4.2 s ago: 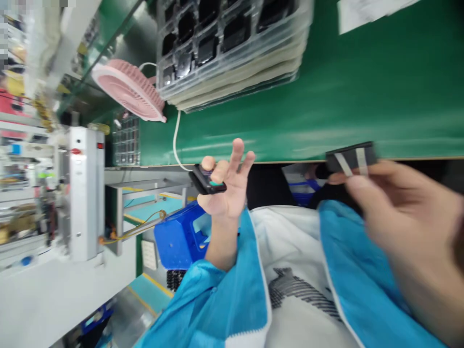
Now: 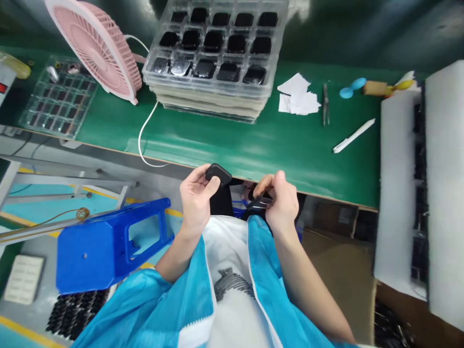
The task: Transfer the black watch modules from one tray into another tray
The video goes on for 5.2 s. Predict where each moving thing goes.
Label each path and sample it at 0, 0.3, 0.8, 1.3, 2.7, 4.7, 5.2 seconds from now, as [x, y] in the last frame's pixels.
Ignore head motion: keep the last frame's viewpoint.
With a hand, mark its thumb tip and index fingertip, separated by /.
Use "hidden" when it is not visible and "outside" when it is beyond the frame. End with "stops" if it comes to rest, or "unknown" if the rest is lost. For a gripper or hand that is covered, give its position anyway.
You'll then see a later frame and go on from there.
black watch module: [218, 175] [225, 182] [237, 187] [243, 189] [244, 186] [282, 217] [271, 216]
black binder clip: [259, 203] [256, 186] [252, 177] [249, 181] [251, 183] [276, 217] [266, 213]
left hand: [220, 178]/[212, 167] [228, 185]/[222, 177] [239, 191]/[239, 181] [246, 190]/[247, 185] [248, 187]/[251, 184] [295, 224]/[281, 207] [279, 221]/[270, 205]
right hand: [283, 168]/[256, 195] [270, 147]/[260, 178] [262, 140]/[253, 171] [269, 132]/[250, 162] [300, 128]/[273, 169] [376, 304]/[367, 303] [368, 294]/[376, 294]

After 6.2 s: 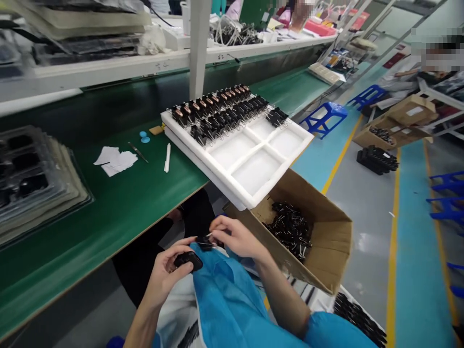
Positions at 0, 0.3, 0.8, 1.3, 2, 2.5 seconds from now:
black watch module: [190, 261] [154, 267] [139, 276] [137, 273] [142, 269] [161, 246]
black binder clip: [182, 260] [146, 276] [134, 286] [134, 283] [138, 279] [150, 245]
black binder clip: [204, 242] [152, 250] [158, 244] [149, 253] [149, 254] [172, 246]
left hand: [192, 260]/[192, 253] [161, 263]/[159, 257] [146, 268]/[143, 263] [146, 264]/[142, 261] [151, 263]/[144, 259] [113, 234]/[127, 222]
right hand: [214, 231]/[215, 235] [149, 234]/[159, 241] [148, 212]/[160, 232] [143, 217]/[158, 237] [140, 223]/[157, 241] [165, 241]/[176, 241]

